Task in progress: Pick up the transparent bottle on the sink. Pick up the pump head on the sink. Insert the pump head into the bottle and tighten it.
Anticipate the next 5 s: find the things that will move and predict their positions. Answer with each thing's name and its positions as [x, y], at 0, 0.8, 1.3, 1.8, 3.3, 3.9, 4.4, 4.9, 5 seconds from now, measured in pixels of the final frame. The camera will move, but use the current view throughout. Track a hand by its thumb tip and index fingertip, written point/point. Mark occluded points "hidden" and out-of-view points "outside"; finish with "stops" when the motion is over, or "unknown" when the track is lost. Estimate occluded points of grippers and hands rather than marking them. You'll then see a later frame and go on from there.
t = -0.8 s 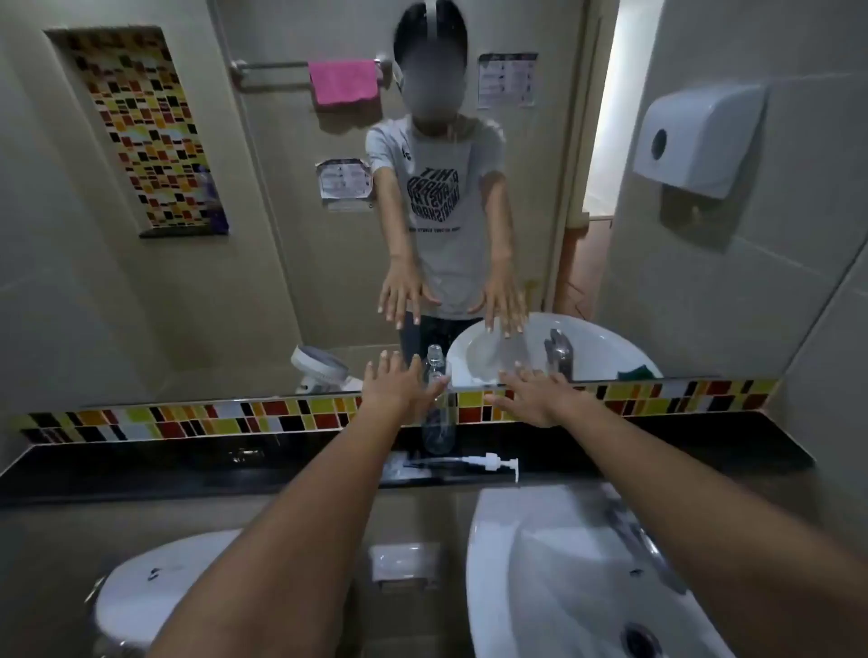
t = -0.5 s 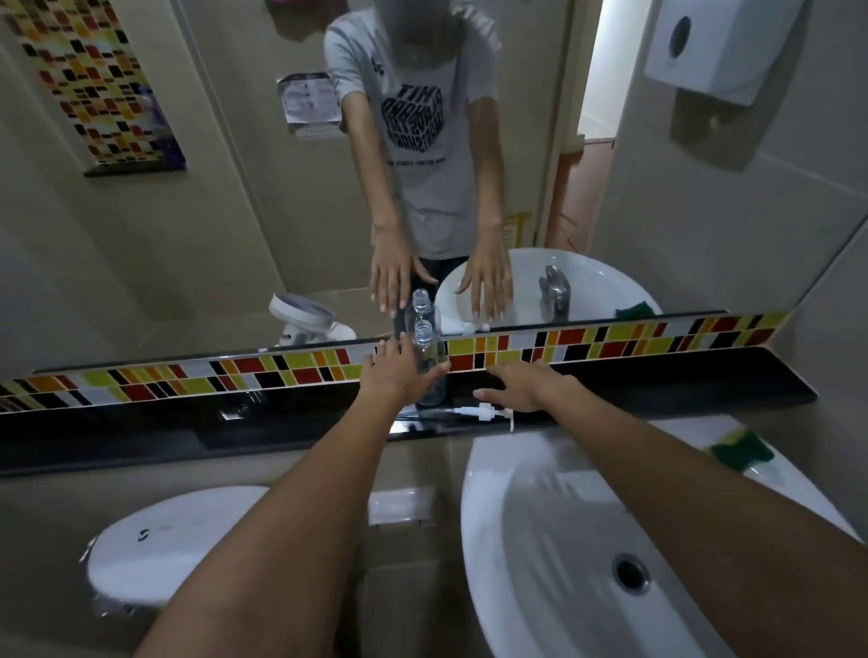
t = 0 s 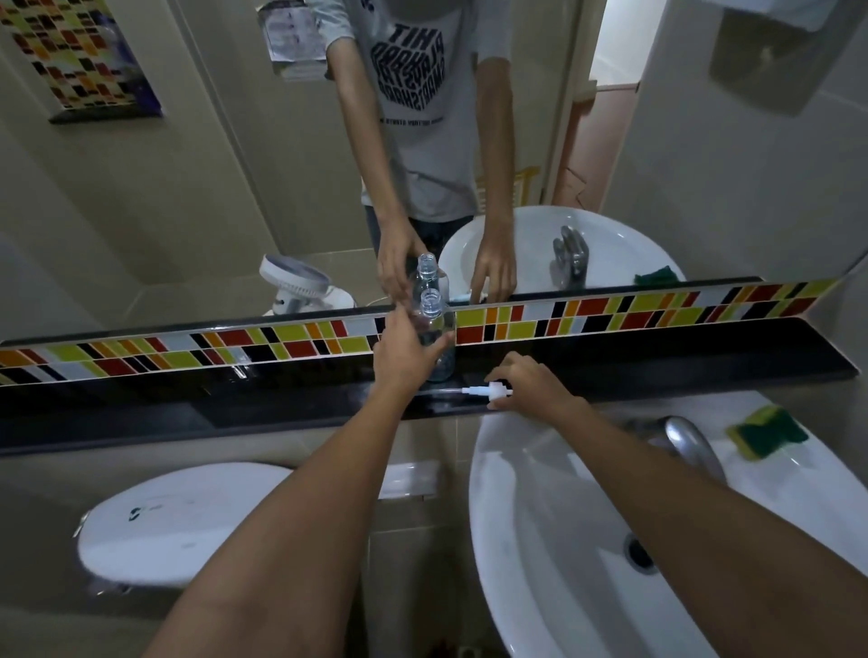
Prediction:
white pump head: [495, 392] [513, 322] [502, 228] [459, 179] [431, 297] stops
left hand: [455, 333]/[423, 315] [448, 346]/[423, 320] [449, 351]/[425, 324] stops
right hand: [489, 408]/[490, 380] [513, 335]/[513, 326] [498, 236]/[499, 227] [455, 197]/[460, 179] [429, 313]/[431, 293] [416, 311]/[434, 297] [423, 309]/[427, 295] [431, 314]/[426, 293] [426, 316]/[430, 298]

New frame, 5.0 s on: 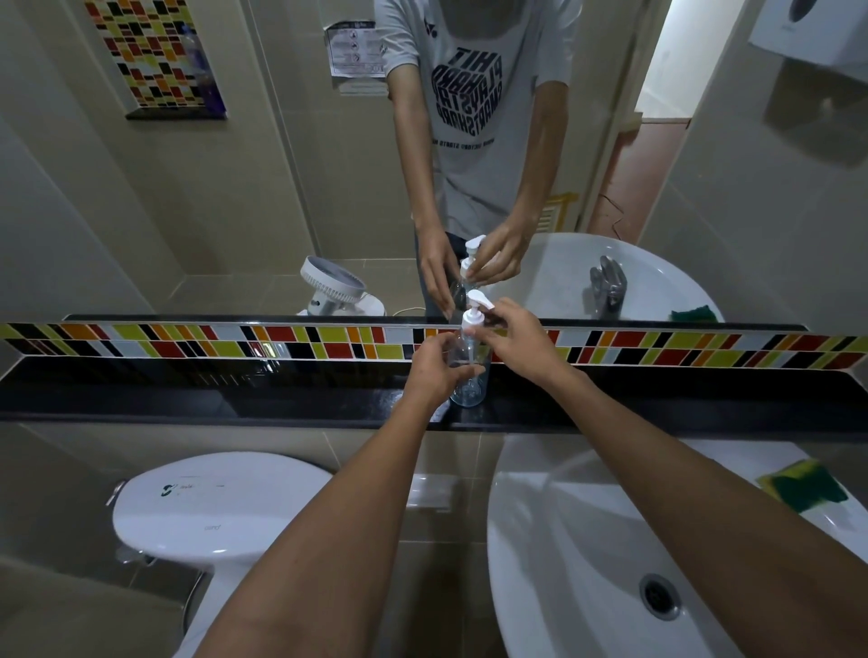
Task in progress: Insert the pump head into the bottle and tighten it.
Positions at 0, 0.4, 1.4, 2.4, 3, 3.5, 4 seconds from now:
right hand: [467, 332]/[471, 315] [461, 330]/[481, 309] [461, 331]/[473, 304] [459, 330]/[479, 313] [462, 335]/[477, 315] [480, 305]/[481, 296] [484, 293]/[481, 297]

